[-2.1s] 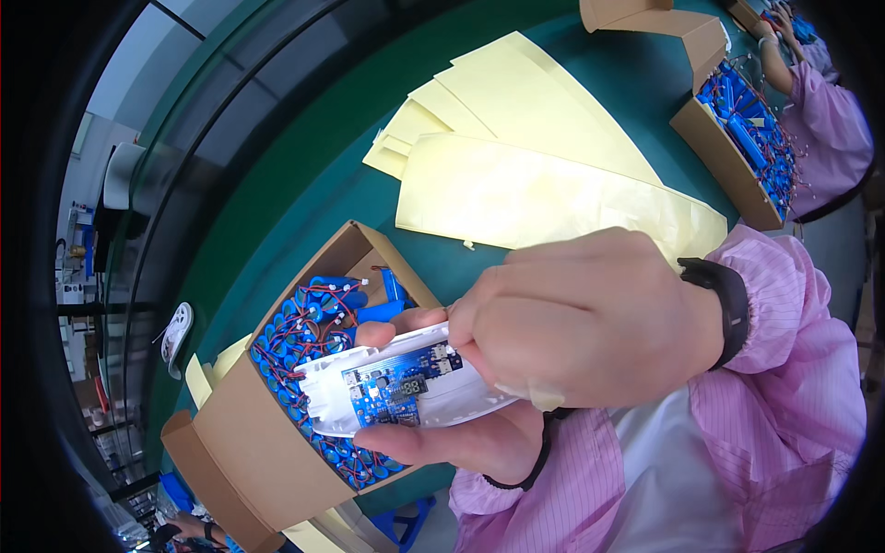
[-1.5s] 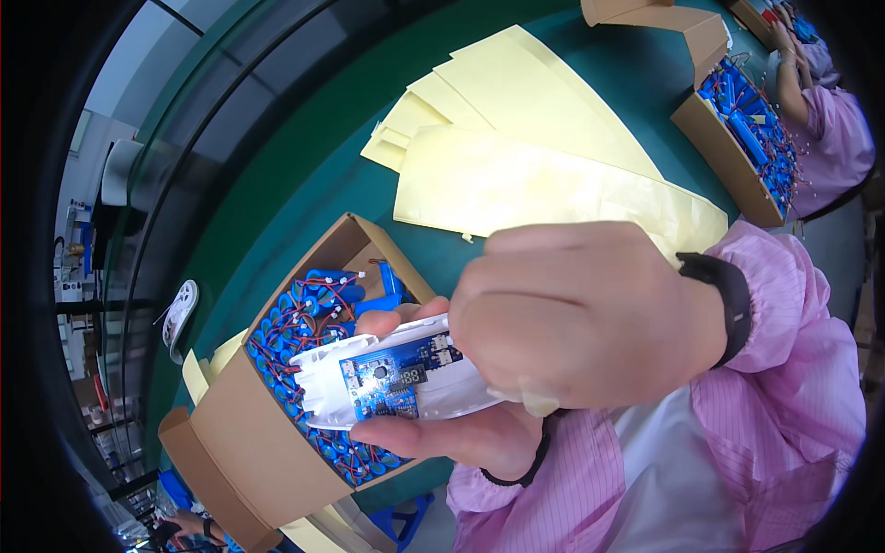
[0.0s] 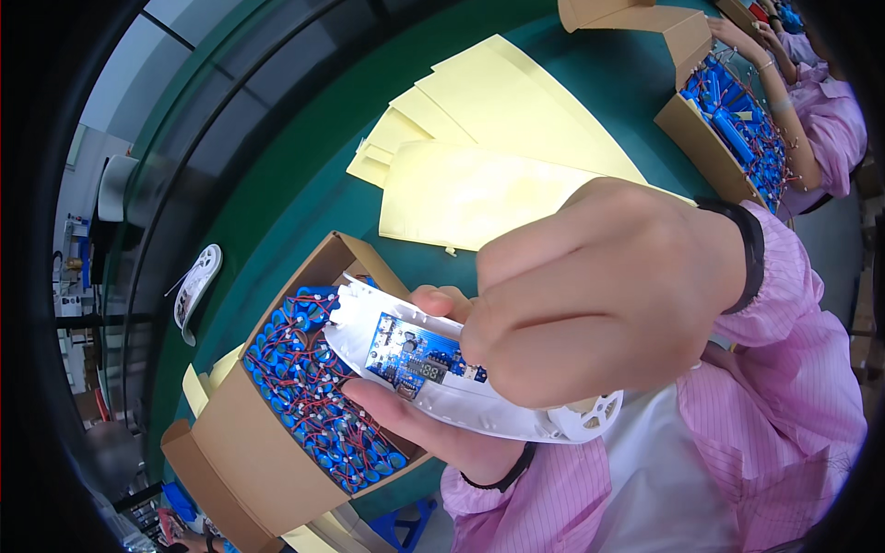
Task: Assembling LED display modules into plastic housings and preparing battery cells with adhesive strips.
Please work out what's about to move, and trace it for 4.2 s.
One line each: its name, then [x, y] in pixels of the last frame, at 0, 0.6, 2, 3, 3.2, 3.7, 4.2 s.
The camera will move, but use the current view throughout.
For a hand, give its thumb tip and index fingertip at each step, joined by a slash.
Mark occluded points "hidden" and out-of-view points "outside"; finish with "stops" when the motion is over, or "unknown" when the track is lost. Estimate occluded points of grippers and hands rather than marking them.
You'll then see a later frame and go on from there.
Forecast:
white plastic housing with circuit board: [463, 376] [452, 348] [436, 23] stops
white plastic housing with circuit board: [198, 288] [198, 288] [180, 299] [464, 410] [458, 418] [475, 403] [465, 387]
left hand: [338, 389]/[366, 298] [369, 459]/[352, 323] [371, 392]/[357, 294] [504, 459]/[364, 331] [492, 462]/[358, 340] [466, 473]/[374, 325] [461, 464]/[388, 309]
right hand: [520, 345]/[527, 349] [504, 389]/[457, 342] [269, 280]/[198, 194] [511, 404]/[486, 361] [513, 423]/[480, 382] [517, 311]/[513, 311] [528, 332]/[525, 311]

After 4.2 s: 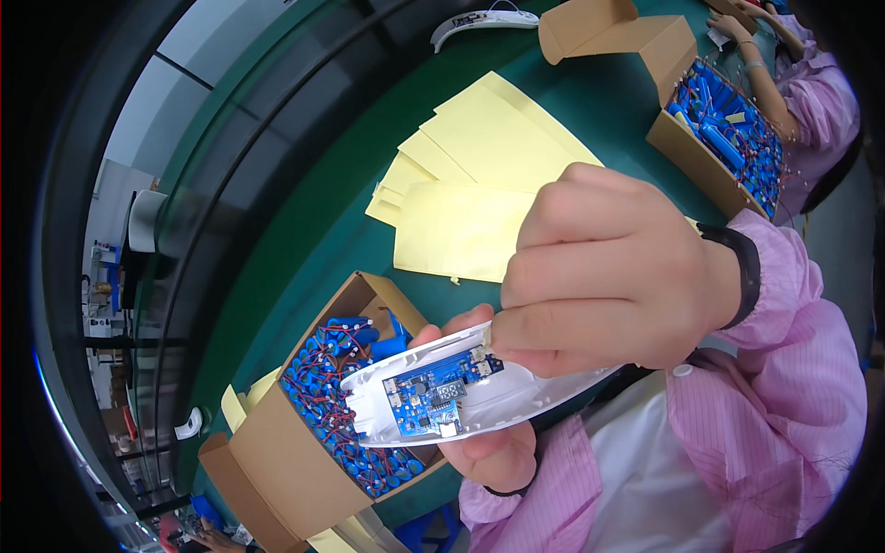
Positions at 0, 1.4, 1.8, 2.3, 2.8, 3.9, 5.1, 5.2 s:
white plastic housing with circuit board: [470, 384] [500, 392] [505, 356] [358, 186] [342, 130] [450, 41] stops
glossy yellow backing sheet: [470, 231] [470, 231] [470, 231] [470, 231] [470, 231] [470, 231] [554, 245] [545, 244]
left hand: [470, 453]/[411, 327] [528, 435]/[410, 368] [530, 411]/[409, 332] [481, 366]/[405, 298] [574, 351]/[532, 274] [553, 353]/[533, 307] [653, 361]/[639, 322] [653, 359]/[638, 322]
right hand: [527, 340]/[520, 320] [539, 354]/[528, 331] [554, 331]/[525, 298] [420, 179]/[330, 118] [382, 137]/[341, 92] [541, 295]/[470, 226] [564, 226]/[555, 198] [568, 226]/[567, 203]

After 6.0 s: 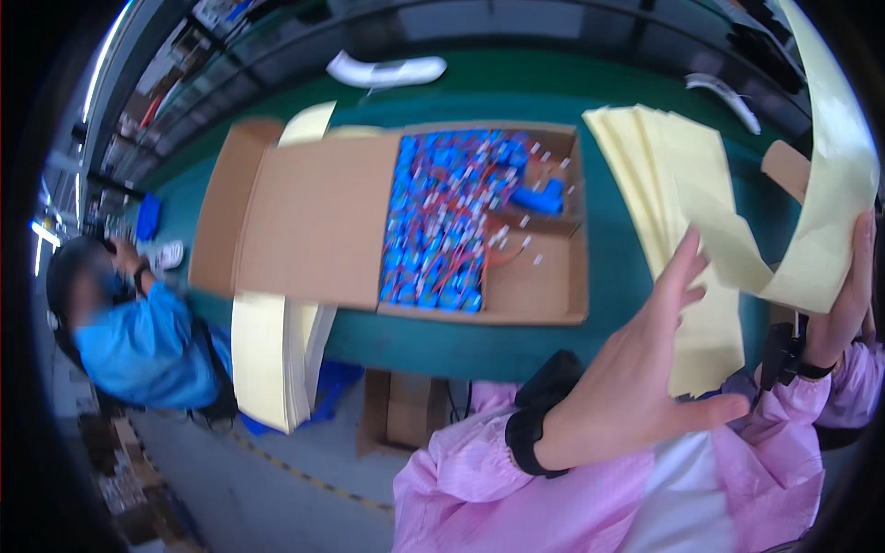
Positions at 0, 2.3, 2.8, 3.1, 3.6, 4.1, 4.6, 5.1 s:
white plastic housing with circuit board: [387, 72] [387, 72] [387, 72] [537, 65] [591, 173] [563, 295] [557, 296] [533, 297]
glossy yellow backing sheet: [823, 207] [535, 446] hidden hidden hidden hidden hidden hidden
left hand: [742, 421]/[684, 241] [498, 526]/[501, 522] [439, 405]/[444, 408] [473, 439]/[474, 444] [621, 248]/[601, 183] [648, 265]/[647, 204] [703, 294]/[634, 234] [711, 297]/[636, 226]
right hand: [863, 223]/[842, 185] [609, 271]/[589, 179] [609, 101]/[598, 57] [577, 94]/[567, 54] [719, 120]/[670, 120] [727, 264]/[729, 243] [722, 248]/[727, 249] [725, 246]/[728, 236]

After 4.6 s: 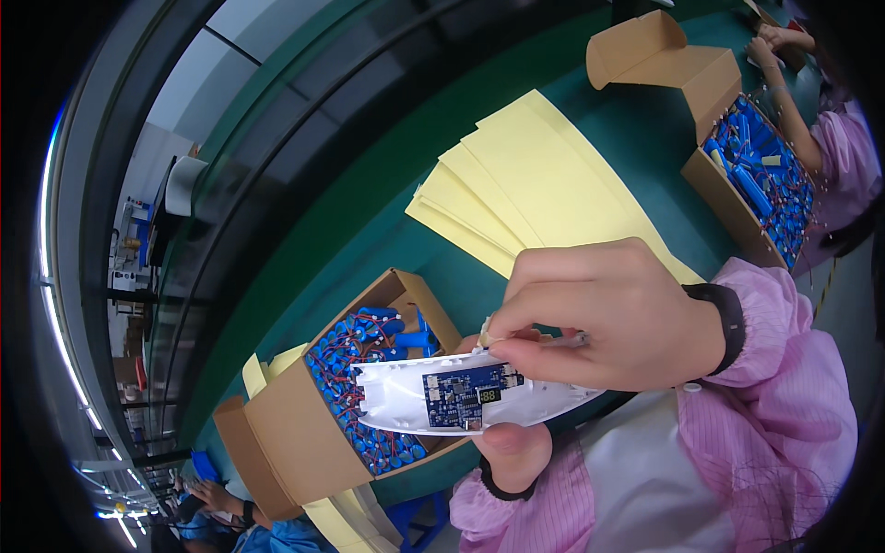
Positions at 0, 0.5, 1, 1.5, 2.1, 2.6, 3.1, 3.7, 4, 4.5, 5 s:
white plastic housing with circuit board: [481, 391] [468, 409] [461, 421] [461, 429] [466, 397] [466, 406] [446, 427] [451, 434] [457, 414] [479, 389] [466, 383]
left hand: [487, 447]/[473, 345] [484, 457]/[460, 353] [452, 488]/[447, 358] [472, 483]/[443, 363] [424, 456]/[445, 347] [433, 460]/[426, 346] [463, 448]/[416, 372] [440, 511]/[412, 389] [457, 454]/[410, 371] [399, 409]/[422, 333] [421, 413]/[435, 332]
right hand: [514, 359]/[528, 345] [506, 369]/[509, 350] [525, 386]/[537, 370] [523, 387]/[538, 369] [532, 375]/[522, 360] [533, 378]/[527, 366] [521, 378]/[518, 361] [523, 386]/[529, 375] [531, 376]/[539, 366] [512, 360]/[520, 348] [528, 359]/[533, 348]

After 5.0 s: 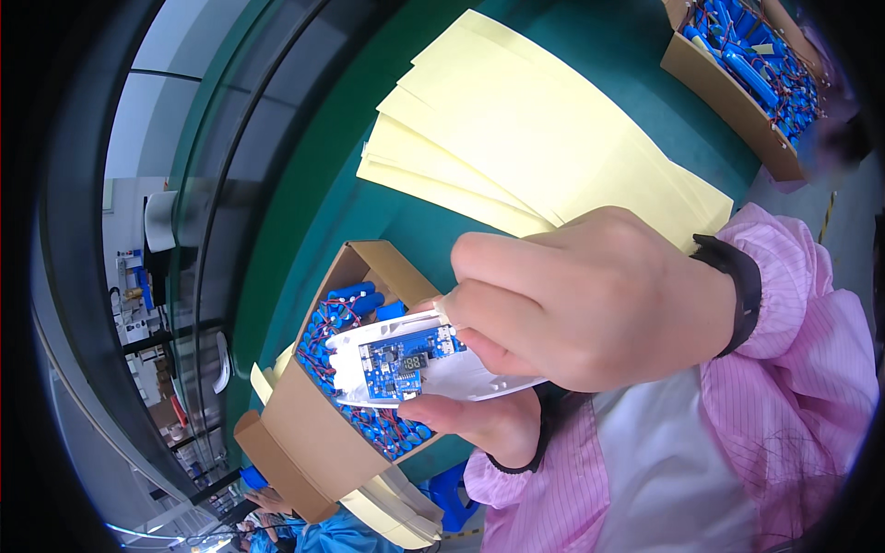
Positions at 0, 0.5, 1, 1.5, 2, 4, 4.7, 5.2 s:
white plastic housing with circuit board: [436, 359] [430, 377] [435, 358] [338, 65] outside stops
blue battery cell with wire: hidden hidden hidden hidden hidden [532, 286] [559, 274] [439, 303]
left hand: [382, 408]/[401, 301] [388, 429]/[391, 323] [382, 437]/[381, 314] [545, 430]/[531, 329] [521, 474]/[530, 430] [513, 278]/[526, 255] [577, 261]/[575, 243] [433, 312]/[476, 300]
right hand: [504, 320]/[504, 307] [500, 342]/[493, 319] [512, 336]/[419, 257] [376, 70]/[327, 19] [355, 96]/[306, 36] [652, 319]/[625, 268] [650, 306]/[634, 258] [602, 287]/[585, 245]

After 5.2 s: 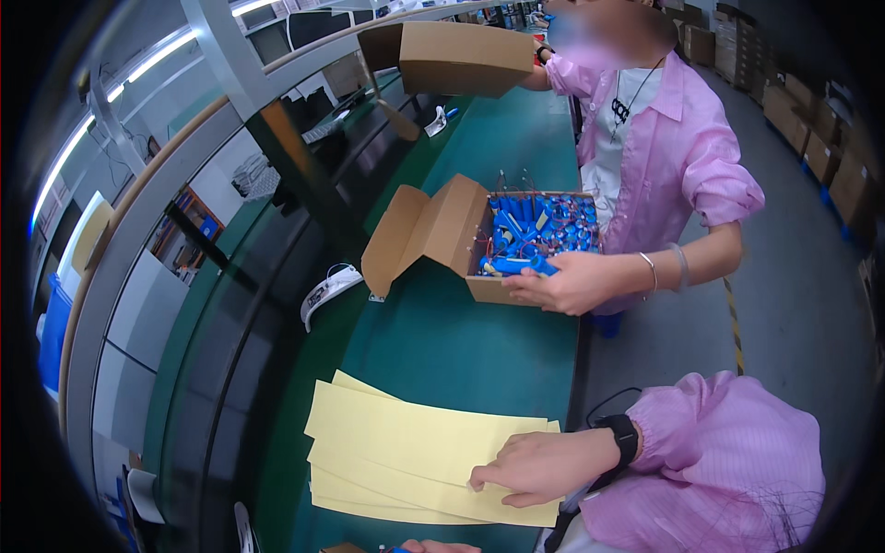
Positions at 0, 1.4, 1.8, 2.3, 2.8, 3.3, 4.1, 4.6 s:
yellow adhesive strip sheet: [429, 445] [429, 445] [434, 444] [431, 431] [440, 467] [442, 481] [441, 440] [433, 407]
blue battery cell with wire: [400, 550] outside outside outside outside outside [459, 540] [457, 514]
left hand: outside/[424, 542] outside outside outside [447, 552]/outside [470, 546]/[451, 551] [477, 528]/[472, 518] [465, 504]/[464, 497]
right hand: [513, 495]/[484, 478] [495, 415]/[465, 392] [503, 521]/[456, 502] [518, 498]/[465, 486] [502, 481]/[479, 437] [503, 514]/[468, 501] [514, 523]/[496, 530] [521, 489]/[498, 495]

